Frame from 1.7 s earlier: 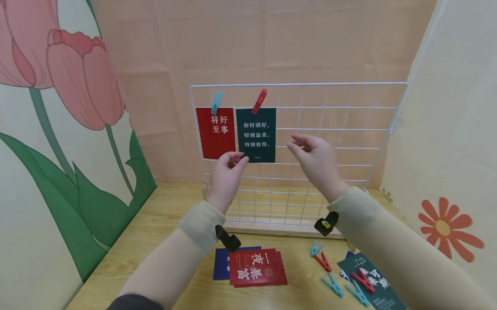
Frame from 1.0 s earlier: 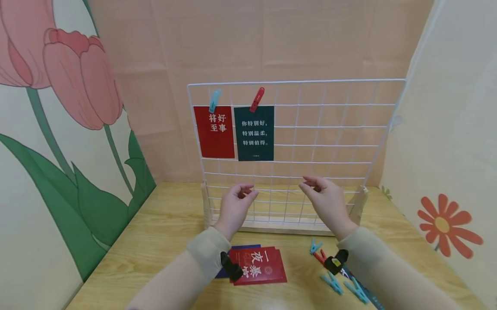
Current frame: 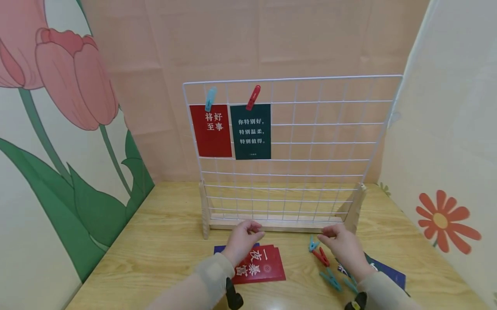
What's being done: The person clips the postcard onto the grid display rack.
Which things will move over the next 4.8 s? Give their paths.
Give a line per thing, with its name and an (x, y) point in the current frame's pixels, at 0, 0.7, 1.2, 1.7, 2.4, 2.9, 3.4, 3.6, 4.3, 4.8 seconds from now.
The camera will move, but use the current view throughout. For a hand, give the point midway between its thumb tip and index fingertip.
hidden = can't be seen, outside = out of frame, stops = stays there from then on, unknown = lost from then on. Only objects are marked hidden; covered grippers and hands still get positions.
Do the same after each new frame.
red postcard reading 一夜暴富: (252, 263) (252, 263) (252, 264) (253, 265) (252, 259) (254, 256) (254, 252) (256, 250) (259, 249) (262, 245)
red clothespin: (322, 257) (320, 257) (319, 255) (318, 254) (321, 251) (326, 248) (327, 246) (325, 244) (319, 240) (317, 230)
left hand: (273, 230) (276, 248) (278, 252) (277, 253) (275, 244) (271, 236) (268, 228) (267, 225) (266, 222) (264, 219)
right hand: (329, 234) (333, 256) (332, 257) (327, 256) (330, 251) (333, 246) (334, 240) (332, 238) (327, 232) (327, 224)

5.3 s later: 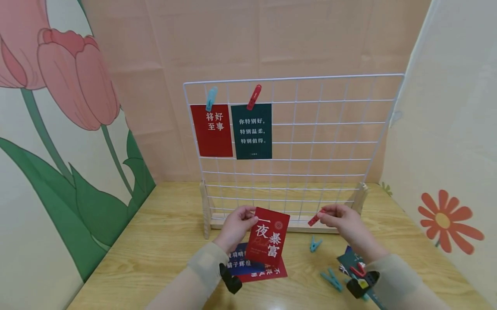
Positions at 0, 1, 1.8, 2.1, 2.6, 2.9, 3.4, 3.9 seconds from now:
red postcard reading 一夜暴富: (267, 237) (279, 204) (288, 172) (290, 166) (294, 152) (296, 145) (299, 136) (299, 135)
red clothespin: (317, 218) (324, 174) (327, 143) (329, 134) (327, 115) (325, 103) (317, 92) (310, 91)
left hand: (266, 212) (274, 183) (281, 152) (282, 145) (286, 131) (287, 126) (290, 118) (290, 114)
right hand: (329, 211) (337, 168) (342, 138) (343, 127) (343, 109) (341, 98) (332, 85) (326, 83)

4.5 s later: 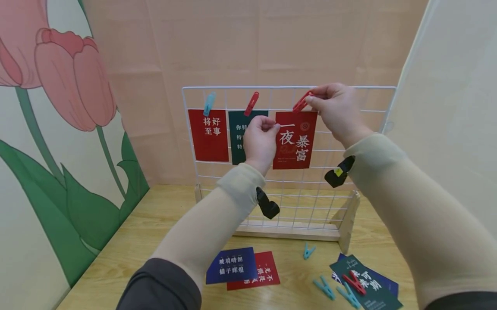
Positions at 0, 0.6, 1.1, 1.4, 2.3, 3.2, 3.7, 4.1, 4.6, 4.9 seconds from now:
turquoise clothespin: (325, 288) (325, 288) (325, 288) (325, 288) (325, 288) (325, 288) (325, 288) (325, 288) (325, 288) (316, 283)

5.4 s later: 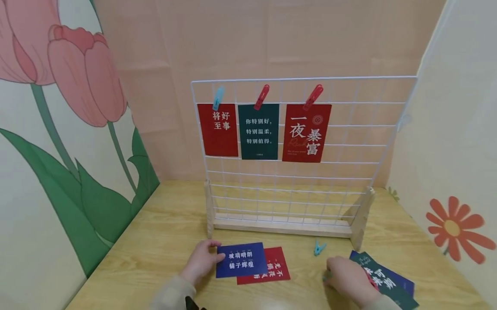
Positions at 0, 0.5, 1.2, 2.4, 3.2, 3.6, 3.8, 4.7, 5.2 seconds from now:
blue postcard reading 玻璃晴朗 橘子辉煌: (241, 260) (242, 260) (242, 260) (241, 260) (239, 250) (246, 245) (251, 240) (280, 229) (299, 212)
turquoise clothespin: (328, 276) (327, 276) (327, 275) (325, 269) (319, 253) (324, 245) (327, 242) (350, 209) (366, 187)
left hand: (232, 250) (233, 254) (232, 258) (233, 261) (228, 244) (231, 237) (235, 232) (262, 214) (278, 199)
right hand: (334, 280) (334, 280) (334, 279) (328, 272) (327, 247) (335, 239) (344, 233) (368, 206) (384, 186)

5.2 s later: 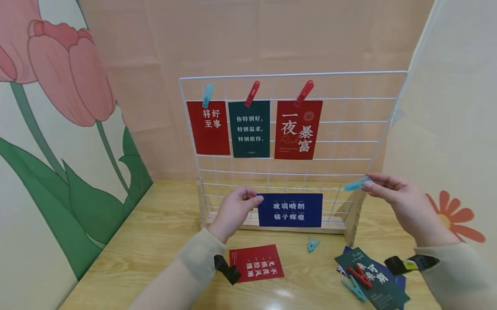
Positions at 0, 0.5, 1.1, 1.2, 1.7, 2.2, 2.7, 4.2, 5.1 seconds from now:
blue postcard reading 玻璃晴朗 橘子辉煌: (290, 210) (306, 191) (324, 163) (329, 160) (342, 142) (351, 130) (353, 127) (354, 121) (353, 121)
turquoise clothespin: (357, 184) (379, 164) (400, 139) (403, 135) (409, 109) (404, 91) (390, 88) (382, 93) (380, 93)
left hand: (271, 198) (285, 178) (301, 154) (304, 151) (320, 128) (332, 117) (336, 113) (336, 105) (327, 118)
right hand: (375, 182) (398, 163) (422, 136) (426, 131) (435, 103) (425, 87) (411, 80) (400, 82) (400, 81)

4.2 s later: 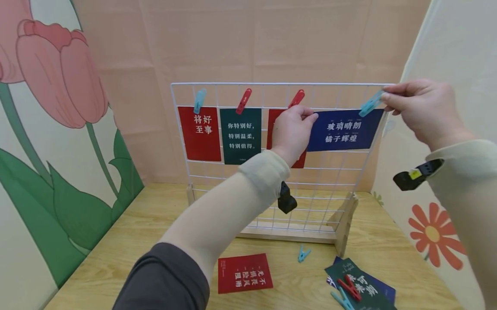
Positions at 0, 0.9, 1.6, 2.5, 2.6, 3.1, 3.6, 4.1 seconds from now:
left hand: (326, 114) (317, 126) (302, 160) (296, 169) (300, 169) (329, 158) stops
right hand: (389, 93) (389, 93) (400, 120) (390, 141) (389, 142) (387, 142) (382, 95) (377, 95)

